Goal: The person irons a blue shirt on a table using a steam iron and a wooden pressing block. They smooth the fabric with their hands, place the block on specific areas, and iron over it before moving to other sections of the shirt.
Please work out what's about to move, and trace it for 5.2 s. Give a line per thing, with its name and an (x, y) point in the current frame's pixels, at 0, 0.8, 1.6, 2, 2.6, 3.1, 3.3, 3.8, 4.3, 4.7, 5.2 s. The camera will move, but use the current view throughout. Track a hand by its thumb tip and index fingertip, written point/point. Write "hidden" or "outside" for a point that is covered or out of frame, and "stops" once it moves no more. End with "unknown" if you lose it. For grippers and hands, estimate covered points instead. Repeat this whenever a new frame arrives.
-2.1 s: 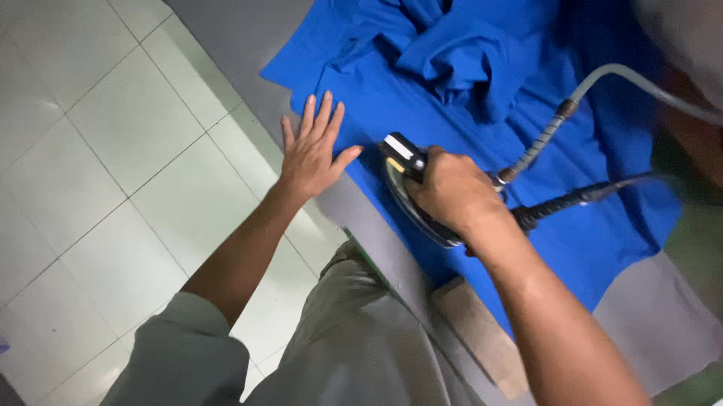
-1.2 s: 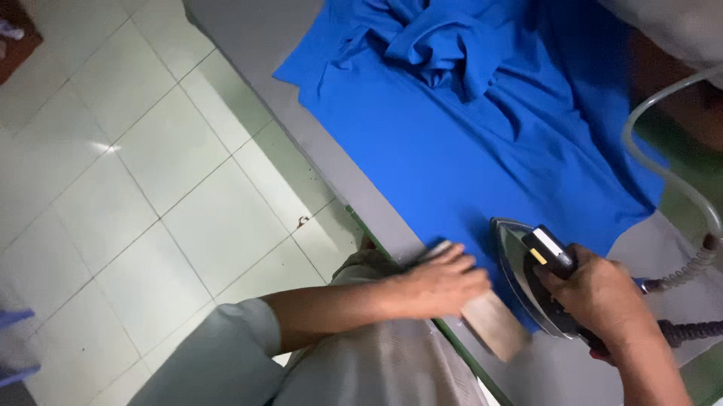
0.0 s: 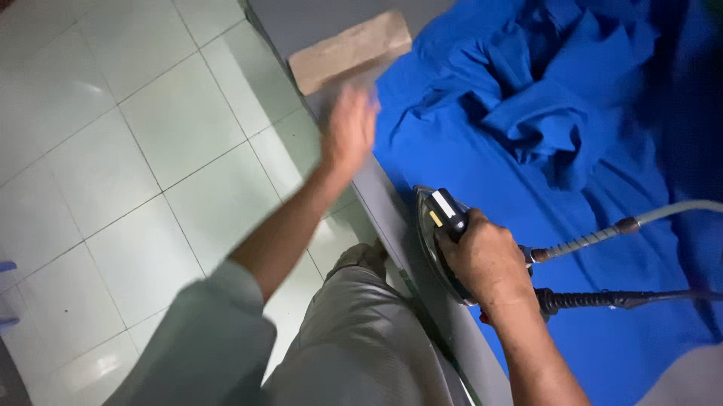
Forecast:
black and silver steam iron: (455, 248) (422, 200) (456, 258) (499, 326) (435, 215) (432, 204) (454, 216) (501, 243) (483, 234) (424, 217) (440, 238)
left hand: (374, 108)/(367, 93) (365, 132)/(375, 111) (382, 144)/(379, 110) (380, 145)/(377, 108) (371, 136)/(380, 107) (377, 134)/(377, 108) (384, 147)/(376, 107) (386, 148)/(375, 106) (388, 152)/(375, 107) (373, 129)/(375, 105) (395, 162)/(374, 105)
right hand: (441, 239)/(464, 234) (390, 172)/(430, 174) (436, 246)/(463, 242) (482, 318)/(512, 327) (413, 192)/(437, 182) (408, 178)/(433, 171) (437, 190)/(462, 186) (494, 214)/(517, 212) (466, 206)/(493, 207) (405, 189)/(433, 190) (420, 220)/(448, 220)

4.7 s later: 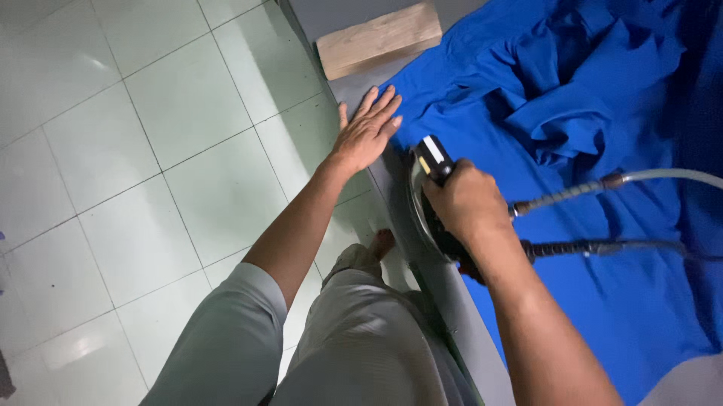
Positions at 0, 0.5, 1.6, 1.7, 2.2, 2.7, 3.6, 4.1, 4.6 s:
black and silver steam iron: (444, 210) (458, 231) (518, 335) (514, 326) (472, 250) (449, 200) (519, 326) (541, 381) (554, 378)
wooden pressing block: (378, 39) (378, 39) (378, 39) (378, 39) (378, 39) (387, 34) (424, 181) (463, 244) (459, 231)
left hand: (398, 119)/(400, 95) (418, 153)/(400, 95) (424, 185)/(425, 138) (419, 195)/(421, 150) (408, 191)/(419, 152) (387, 63)/(384, 23) (408, 216)/(457, 205) (445, 279)/(502, 269) (442, 265)/(492, 249)
right hand: (428, 179)/(454, 184) (440, 212)/(466, 215) (505, 329)/(527, 351) (501, 316)/(520, 341) (462, 216)/(471, 238) (431, 154)/(449, 189) (499, 323)/(514, 351) (527, 376)/(531, 397) (545, 359)/(547, 387)

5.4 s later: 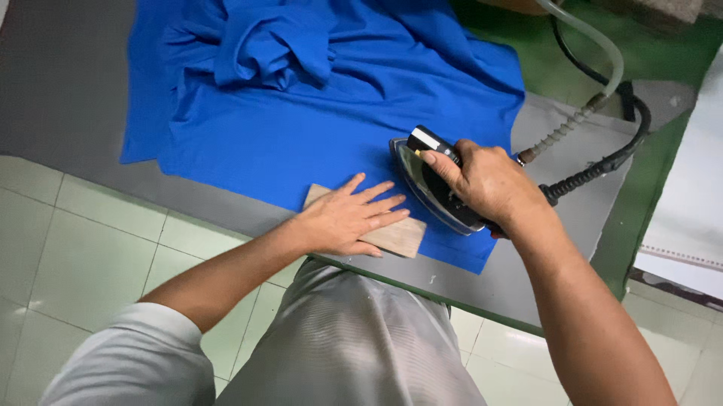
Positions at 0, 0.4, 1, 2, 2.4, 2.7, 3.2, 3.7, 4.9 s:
black and silver steam iron: (446, 186) (463, 189) (377, 228) (442, 244) (448, 255) (457, 247) (478, 233) (495, 189) (492, 235)
wooden pressing block: (365, 221) (329, 212) (259, 193) (326, 211) stops
left hand: (379, 257)/(407, 214) (351, 245)/(368, 200) (280, 225)/(301, 179) (338, 253)/(364, 204) (478, 189)/(501, 174) (475, 168)/(501, 155) (474, 153)/(505, 146) (422, 211)/(435, 209) (475, 312)/(480, 300)
right hand: (428, 153)/(458, 172) (450, 144)/(473, 170) (340, 210)/(372, 225) (444, 206)/(455, 226) (429, 232)/(433, 241) (457, 221)/(456, 243) (501, 196)/(490, 220) (502, 146)/(509, 169) (439, 249)/(462, 216)

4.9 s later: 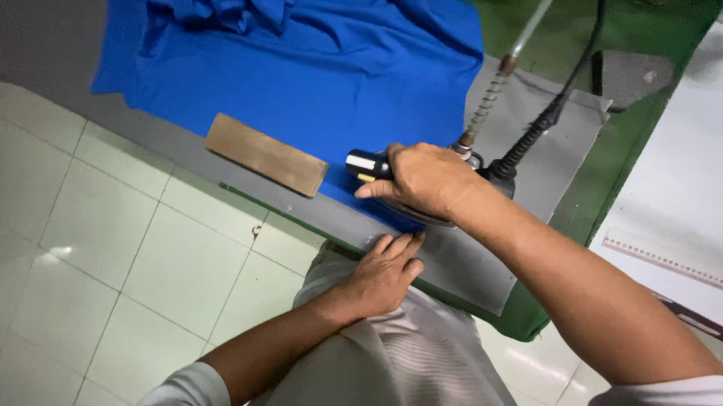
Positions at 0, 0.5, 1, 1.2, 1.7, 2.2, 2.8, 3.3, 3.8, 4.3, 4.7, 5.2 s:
black and silver steam iron: (418, 189) (462, 200) (460, 202) (423, 198) (399, 201) (442, 213) (481, 193) (370, 125) (326, 101) (164, 42) (149, 33) (328, 94)
wooden pressing block: (267, 155) (267, 155) (267, 155) (267, 155) (267, 155) (262, 156) (375, 211) (365, 196) stops
left hand: (410, 279)/(415, 266) (410, 283)/(415, 266) (409, 288)/(416, 270) (409, 294)/(422, 276) (415, 299)/(430, 277) (275, 185)/(295, 142) (393, 247)/(413, 199) (293, 123)/(294, 111) (212, 89)/(187, 39) (173, 75)/(156, 37) (178, 81)/(161, 42) (236, 107)/(213, 62)
right hand: (356, 193)/(396, 170) (442, 221)/(463, 207) (454, 217)/(466, 205) (415, 214)/(427, 197) (395, 210)/(398, 209) (444, 233)/(451, 231) (491, 189)/(497, 180) (369, 126)/(382, 109) (342, 121)/(362, 106) (176, 50)/(194, 56) (119, 44)/(185, 51) (324, 105)/(369, 110)

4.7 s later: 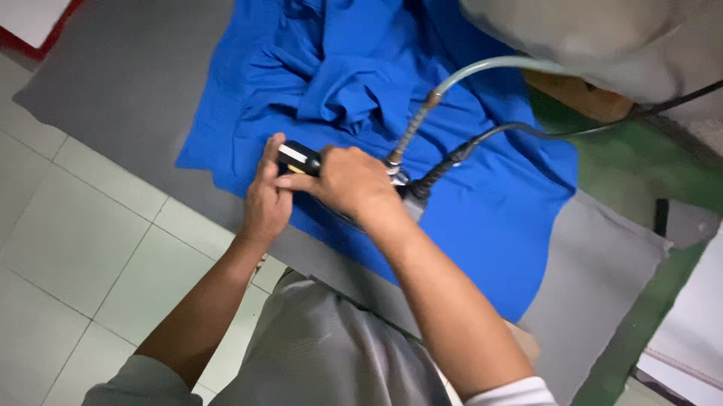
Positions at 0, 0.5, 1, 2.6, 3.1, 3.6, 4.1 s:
black and silver steam iron: (339, 189) (507, 270) (526, 276) (654, 282) (680, 288) stops
wooden pressing block: (524, 342) (524, 342) (495, 338) (381, 196) (137, 101) stops
blue shirt: (390, 147) (390, 147) (390, 147) (390, 147) (410, 152) (406, 154) (377, 192)
left hand: (283, 175)/(278, 139) (342, 209)/(322, 160) (465, 343)/(497, 309) (370, 216)/(375, 172) (153, 120)/(118, 86) (234, 181)/(252, 169) (239, 270)/(258, 243)
right hand: (284, 178)/(327, 173) (472, 253)/(500, 252) (512, 262)/(524, 250) (665, 271)/(669, 284) (506, 313)/(524, 326) (520, 321)/(522, 336) (522, 358)/(525, 368)

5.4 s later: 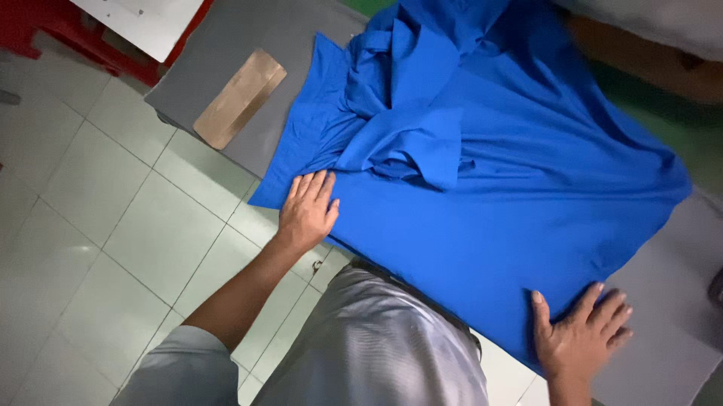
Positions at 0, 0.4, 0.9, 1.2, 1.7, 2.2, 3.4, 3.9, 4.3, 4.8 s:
black and silver steam iron: (716, 289) (716, 289) (716, 289) (716, 289) (716, 289) (716, 289) outside outside outside outside
blue shirt: (474, 169) (461, 171) (466, 169) (467, 170) (456, 181) (465, 173) stops
left hand: (338, 200)/(332, 174) (398, 231)/(408, 194) (474, 209)/(500, 197) (448, 165)/(468, 140) (407, 230)/(420, 192) (430, 268)/(445, 223) (614, 229)/(641, 207) (573, 245)/(606, 226) (521, 264)/(541, 216) (515, 268)/(534, 221)
right hand: (537, 298)/(602, 286) (449, 264)/(492, 230) (519, 260)/(571, 238) (516, 257)/(584, 241) (540, 312)/(610, 302) (666, 315)/outside (639, 316)/(639, 362) (678, 240)/(683, 279) (677, 206)/(693, 240) (656, 263)/(670, 300)

